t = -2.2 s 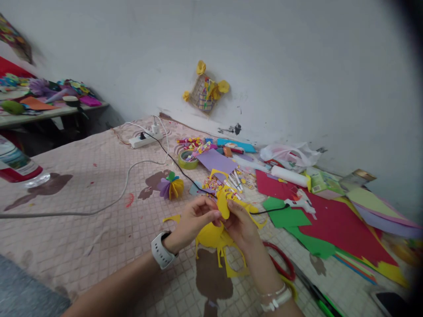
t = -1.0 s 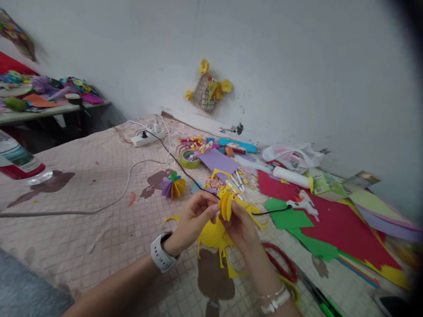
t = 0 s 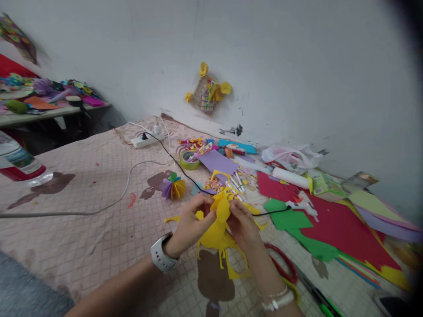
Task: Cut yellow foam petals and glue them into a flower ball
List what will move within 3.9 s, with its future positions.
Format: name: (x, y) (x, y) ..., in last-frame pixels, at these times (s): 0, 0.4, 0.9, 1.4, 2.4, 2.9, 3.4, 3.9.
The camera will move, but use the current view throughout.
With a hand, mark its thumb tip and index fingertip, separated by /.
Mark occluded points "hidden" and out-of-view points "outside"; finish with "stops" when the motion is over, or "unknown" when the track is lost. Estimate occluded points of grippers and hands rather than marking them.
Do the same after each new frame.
round yellow foam petal: (220, 207) (218, 212) (214, 207) (216, 201) (214, 208) (216, 209) (214, 218) (219, 221)
round yellow foam petal: (223, 211) (219, 216) (215, 209) (217, 202) (216, 210) (217, 212) (219, 226) (227, 231)
left hand: (219, 210)/(215, 212) (218, 210)/(213, 215) (217, 206)/(216, 202) (218, 205)/(217, 202) (219, 208)/(216, 205) (213, 197)/(213, 197) (222, 214)/(220, 217) (227, 215)/(225, 223)
right hand: (231, 206)/(229, 207) (227, 206)/(228, 208) (212, 228)/(216, 199) (222, 209)/(230, 190) (226, 205)/(225, 203) (226, 206)/(225, 210) (222, 216)/(221, 219) (234, 226)/(232, 229)

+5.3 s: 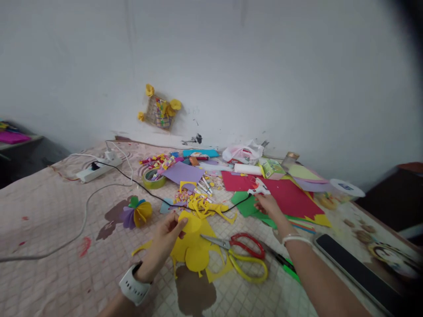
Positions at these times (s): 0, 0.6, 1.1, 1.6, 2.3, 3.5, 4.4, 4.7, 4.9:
white hot glue gun: (261, 188) (258, 186) (260, 170) (274, 176) (241, 211) (230, 218) (326, 173) (306, 167) (302, 184)
round yellow foam petal: (190, 223) (195, 229) (195, 229) (190, 227) (187, 221) (174, 214) (214, 207) (229, 227) (228, 249)
left hand: (189, 219)/(183, 230) (194, 223)/(185, 235) (194, 224)/(185, 235) (191, 220)/(185, 230) (184, 216)/(184, 221) (173, 210)/(176, 206) (213, 202)/(214, 200) (230, 219)/(231, 216) (228, 239)/(234, 240)
right hand: (252, 195)/(253, 194) (254, 188)/(256, 187) (259, 172)/(256, 171) (256, 180)/(255, 188) (237, 221)/(228, 222) (224, 229)/(220, 231) (287, 172)/(289, 169) (280, 165)/(287, 171) (269, 191)/(268, 186)

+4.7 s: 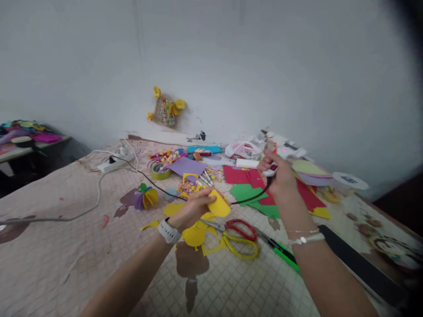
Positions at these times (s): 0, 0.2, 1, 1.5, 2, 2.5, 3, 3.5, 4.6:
white hot glue gun: (281, 151) (269, 164) (247, 179) (298, 158) (295, 161) (262, 172) (260, 184) (247, 200) (240, 204)
round yellow foam petal: (218, 205) (216, 222) (267, 242) (220, 236) (221, 220) (221, 209) (225, 202) (223, 200) (222, 199)
left hand: (218, 198)/(221, 198) (216, 214)/(221, 216) (263, 238)/(277, 245) (219, 224)/(220, 228) unknown
right hand: (264, 152)/(271, 158) (253, 175)/(254, 171) (234, 197)/(240, 207) (270, 168)/(276, 162) (271, 170)/(272, 165) (251, 180)/(248, 177) (251, 193)/(248, 191) (242, 209)/(241, 214) (232, 211)/(234, 218)

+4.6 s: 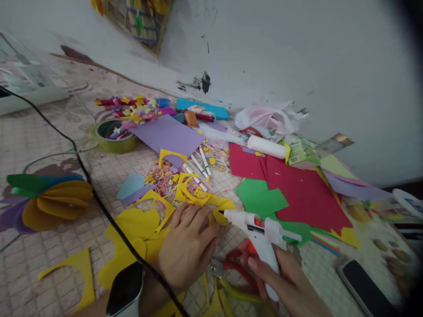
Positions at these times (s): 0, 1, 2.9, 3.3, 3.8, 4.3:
left hand: (216, 236)/(222, 230) (215, 234)/(218, 228) (213, 231)/(215, 223) (212, 230)/(215, 223) (211, 226)/(215, 217) (211, 211)/(218, 210)
right hand: (245, 255)/(241, 254) (245, 257)/(243, 259) (247, 258)/(247, 262) (246, 263)/(249, 265) (245, 259)/(246, 261) (253, 260)/(251, 260)

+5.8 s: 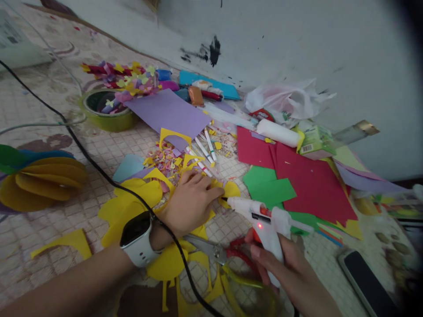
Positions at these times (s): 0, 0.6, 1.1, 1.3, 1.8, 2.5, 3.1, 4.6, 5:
white hot glue gun: (263, 222) (270, 228) (274, 225) (277, 228) (270, 231) (280, 230) (282, 227) (276, 215) (275, 211)
right hand: (250, 244)/(247, 245) (257, 249)/(255, 249) (261, 249)/(258, 248) (261, 251)/(261, 250) (265, 256)/(264, 254) (269, 254)/(269, 257) (270, 249)/(270, 254) (264, 235)/(264, 241) (262, 232)/(263, 240)

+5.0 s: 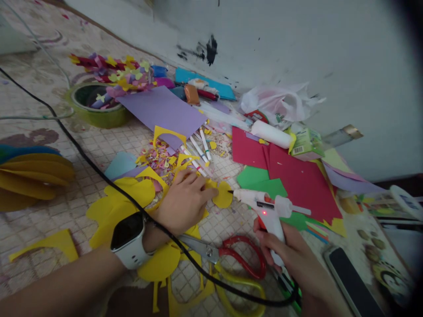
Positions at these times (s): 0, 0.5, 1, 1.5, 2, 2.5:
white hot glue gun: (266, 210) (262, 201) (259, 202) (261, 200) (260, 198) (268, 205)
right hand: (253, 231)/(255, 238) (252, 224)/(251, 229) (249, 223)/(249, 227) (249, 219)/(249, 224) (250, 221)/(250, 224) (255, 222)/(256, 228)

